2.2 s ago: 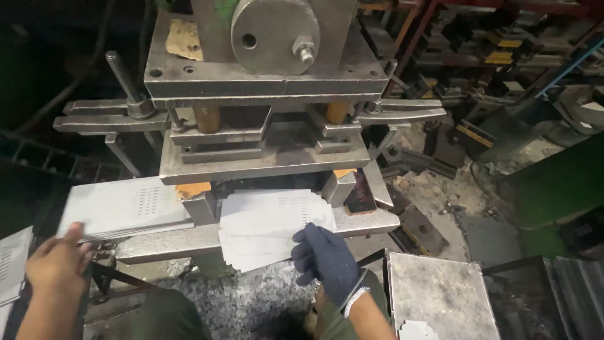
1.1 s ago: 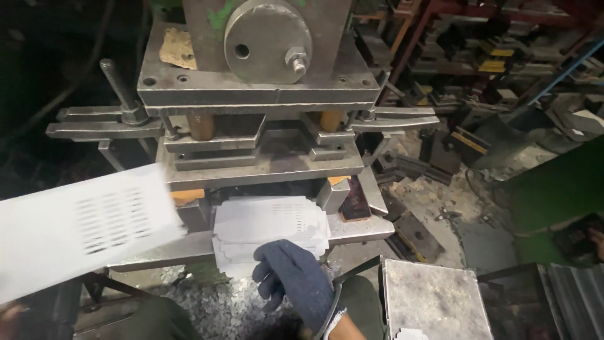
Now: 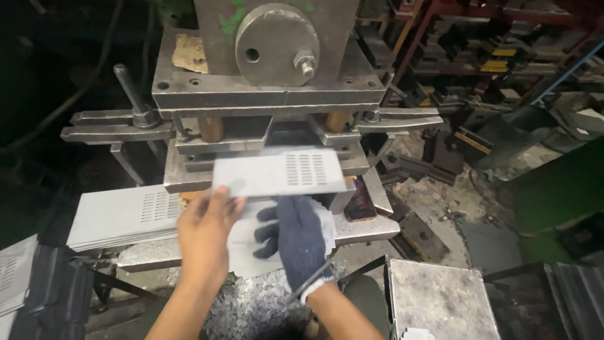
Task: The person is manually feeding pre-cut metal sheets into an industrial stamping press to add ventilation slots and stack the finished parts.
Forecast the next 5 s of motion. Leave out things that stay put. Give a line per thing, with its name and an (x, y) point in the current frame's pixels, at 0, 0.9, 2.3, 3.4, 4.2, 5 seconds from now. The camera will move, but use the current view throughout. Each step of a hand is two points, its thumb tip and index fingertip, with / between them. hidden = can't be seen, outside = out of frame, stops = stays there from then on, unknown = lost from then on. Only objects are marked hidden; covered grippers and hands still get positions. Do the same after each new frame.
slotted metal sheet: (278, 173) hidden (273, 177) (272, 224) stops
slotted metal sheet: (127, 214) (132, 214) (98, 249) (284, 134) hidden (280, 129)
slotted metal sheet: hidden hidden (108, 216) (108, 216) (128, 215) (106, 243)
left hand: (216, 192)/(224, 194) (99, 226)/(74, 223) (50, 304)/(53, 304) (210, 185)/(229, 184) (82, 228)/(59, 239) (51, 301)/(63, 295)
right hand: (283, 199)/(271, 199) (285, 163)/(287, 161) (300, 187)/(278, 205) (277, 148)/(271, 153) (282, 142)/(273, 147) (284, 136)/(277, 143)

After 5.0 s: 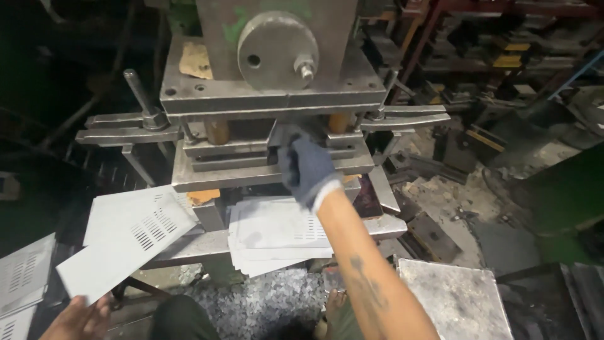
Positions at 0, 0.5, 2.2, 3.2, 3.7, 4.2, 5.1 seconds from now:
slotted metal sheet: (293, 135) (285, 233) (287, 230) hidden hidden hidden hidden
slotted metal sheet: (127, 243) (164, 238) hidden (295, 211) (293, 231) stops
slotted metal sheet: (109, 210) (109, 210) (109, 210) (138, 215) (153, 207) (298, 155) hidden
left hand: (76, 297)/(87, 291) (97, 290)/(106, 287) (412, 293)/(416, 288) (82, 233)/(84, 237) (101, 237)/(105, 240) (237, 172)/(244, 173) (110, 232)/(77, 233)
right hand: (296, 141)/(290, 149) (301, 253)/(292, 272) (297, 149)/(303, 156) (312, 242)/(300, 242) (305, 256)/(294, 259) (295, 164)/(286, 167) (292, 150)/(295, 156)

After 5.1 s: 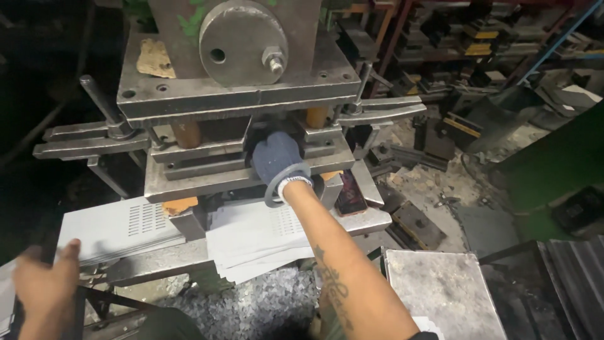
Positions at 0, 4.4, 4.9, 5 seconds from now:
slotted metal sheet: (118, 228) (108, 254) stops

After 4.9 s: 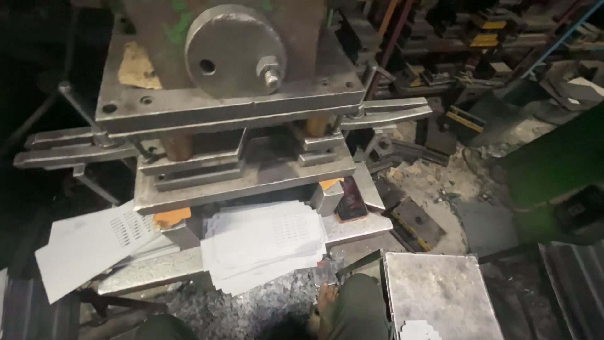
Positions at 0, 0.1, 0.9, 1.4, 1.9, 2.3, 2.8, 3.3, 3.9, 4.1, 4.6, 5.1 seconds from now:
slotted metal sheet: (99, 250) (99, 250) (99, 251) (132, 245) (247, 160) hidden hidden hidden (251, 204) (263, 229) (244, 241) (244, 241)
slotted metal sheet: (68, 229) (68, 229) (68, 229) (68, 229) (68, 229) (68, 229) (105, 234) (100, 236) (34, 251) (112, 233) (250, 177) hidden

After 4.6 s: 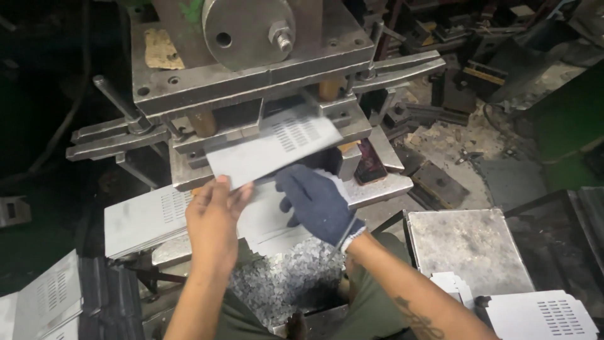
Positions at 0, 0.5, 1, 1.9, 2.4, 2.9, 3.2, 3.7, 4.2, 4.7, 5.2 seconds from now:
slotted metal sheet: (274, 146) hidden hidden hidden (269, 135) (291, 201) (277, 209) stops
slotted metal sheet: (149, 218) (149, 218) (149, 218) (149, 218) (131, 246) (154, 221) (266, 162) hidden hidden hidden hidden
slotted metal sheet: hidden hidden hidden hidden (130, 214) (130, 214) (130, 214) (130, 214) (130, 214) (151, 217) (143, 234)
left hand: (222, 178)/(233, 180) (231, 166)/(239, 166) (148, 240)/(154, 233) (103, 255)/(101, 256) (84, 302)/(94, 300) (105, 285)/(118, 278) (211, 202)/(223, 196) (213, 225)/(230, 218) (141, 262)/(143, 259) (104, 249)/(105, 250) (99, 292)/(112, 288)
right hand: (284, 181)/(278, 186) (269, 127)/(274, 133) (276, 127)/(281, 131) (278, 122)/(284, 131) (293, 141)/(285, 142) (318, 214)/(309, 224) (287, 222)/(290, 216) (266, 130)/(273, 135) (273, 129)/(279, 131) (275, 130)/(278, 130) (286, 125)/(288, 124)

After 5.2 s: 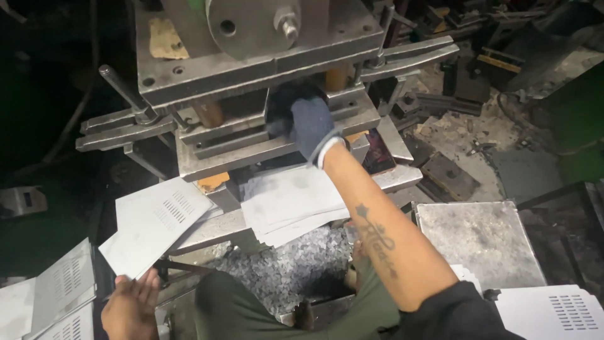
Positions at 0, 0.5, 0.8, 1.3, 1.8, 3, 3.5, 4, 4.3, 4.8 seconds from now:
slotted metal sheet: hidden (302, 196) (291, 211) (291, 211) (291, 211) (291, 211) hidden hidden hidden hidden
slotted metal sheet: (156, 229) (115, 254) (253, 184) hidden hidden (291, 155) (303, 195) (289, 201) stops
slotted metal sheet: hidden (157, 237) (157, 237) (157, 237) (157, 237) (156, 252) (196, 225) (285, 105) hidden hidden
left hand: (114, 284)/(127, 280) (53, 315)/(70, 304) (179, 229)/(193, 225) (217, 207)/(240, 197) (195, 285)/(210, 278) (117, 309)/(130, 306) (144, 277)/(157, 269) (221, 176)/(241, 168) (210, 229)/(226, 222) (128, 238)/(104, 235)
right hand: (295, 119)/(297, 118) (331, 209)/(319, 209) (318, 219)/(308, 218) (278, 120)/(285, 122) (282, 121)/(289, 124) (319, 169)/(306, 178) (327, 212)/(318, 218) (279, 127)/(281, 130) (279, 111)/(286, 120) (281, 112)/(289, 121)

